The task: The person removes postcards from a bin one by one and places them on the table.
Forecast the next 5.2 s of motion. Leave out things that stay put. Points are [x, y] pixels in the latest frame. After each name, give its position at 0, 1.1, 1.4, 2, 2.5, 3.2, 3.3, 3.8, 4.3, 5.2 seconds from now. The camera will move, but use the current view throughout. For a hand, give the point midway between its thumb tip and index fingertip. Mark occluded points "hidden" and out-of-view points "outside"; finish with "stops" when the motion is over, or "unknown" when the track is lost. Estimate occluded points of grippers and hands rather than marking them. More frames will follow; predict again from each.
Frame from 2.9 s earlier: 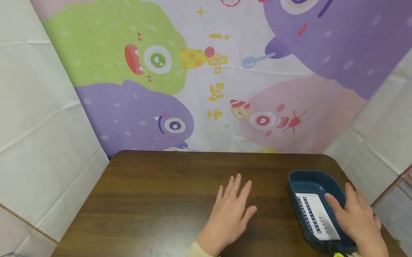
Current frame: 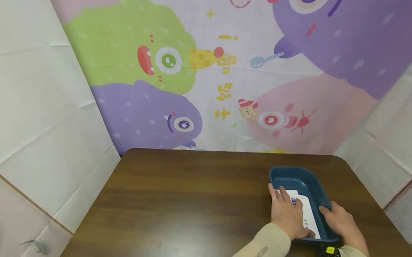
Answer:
white postcard with two blue text stripes: [299, 214] [306, 203] [300, 185] [251, 180] [252, 200] [250, 203] stops
left hand: [298, 213] [295, 192] [287, 187] [244, 176] [245, 193] [240, 200] [240, 200] [240, 203] [240, 202] [292, 194]

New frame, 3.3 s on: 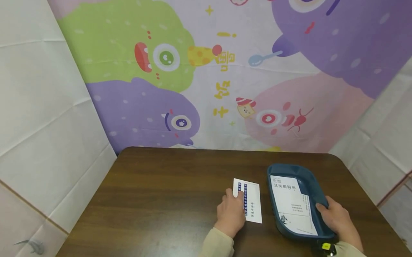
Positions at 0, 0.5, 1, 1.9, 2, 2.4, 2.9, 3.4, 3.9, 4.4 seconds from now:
white postcard with gray heading: [288, 197] [288, 197] [288, 197] [292, 198] [291, 197] [294, 195] [295, 207] [302, 210] stops
left hand: [238, 198] [238, 201] [238, 201] [289, 192] [291, 191] [285, 183] [285, 190] [291, 195] [288, 192] [292, 194]

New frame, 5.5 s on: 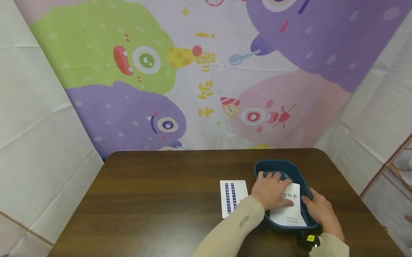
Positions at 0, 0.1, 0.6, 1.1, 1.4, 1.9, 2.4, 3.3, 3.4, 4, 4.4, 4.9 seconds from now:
white postcard with gray heading: [285, 203] [289, 203] [294, 193] [241, 182] [227, 188] [228, 196] [226, 198] stops
left hand: [285, 188] [287, 186] [275, 175] [227, 169] [217, 178] [217, 186] [217, 191] [219, 192] [219, 192] [218, 194] [223, 192] [244, 207]

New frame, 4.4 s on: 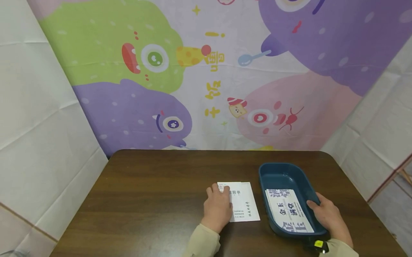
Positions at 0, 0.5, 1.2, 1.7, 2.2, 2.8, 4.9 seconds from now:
postcard with large purple characters: [288, 211] [288, 211] [288, 211] [288, 211] [288, 211] [289, 211] [286, 188]
left hand: [228, 193] [249, 209] [247, 209] [247, 209] [287, 200] [297, 207] [272, 173]

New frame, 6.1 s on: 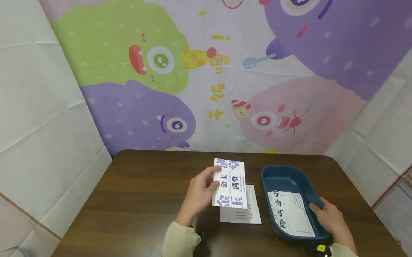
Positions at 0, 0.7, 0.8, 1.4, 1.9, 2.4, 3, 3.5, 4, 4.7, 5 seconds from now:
postcard with large purple characters: [230, 183] [225, 198] [225, 198] [224, 199] [223, 199] [222, 199] stops
left hand: [217, 174] [214, 186] [214, 186] [214, 186] [214, 187] [214, 191] [213, 194] [211, 196] [212, 198] [211, 198] [229, 185]

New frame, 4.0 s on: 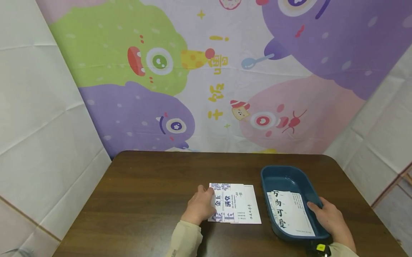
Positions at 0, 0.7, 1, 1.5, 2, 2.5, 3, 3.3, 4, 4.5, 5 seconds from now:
white postcard with dark green calligraphy: [289, 213] [289, 213] [289, 213] [289, 213] [290, 213] [291, 213] [291, 213] [292, 212] [293, 199] [291, 193] [272, 192]
left hand: [211, 199] [211, 199] [229, 185] [291, 199] [290, 210] [291, 210] [287, 206] [288, 203] [288, 191] [281, 184] [262, 183]

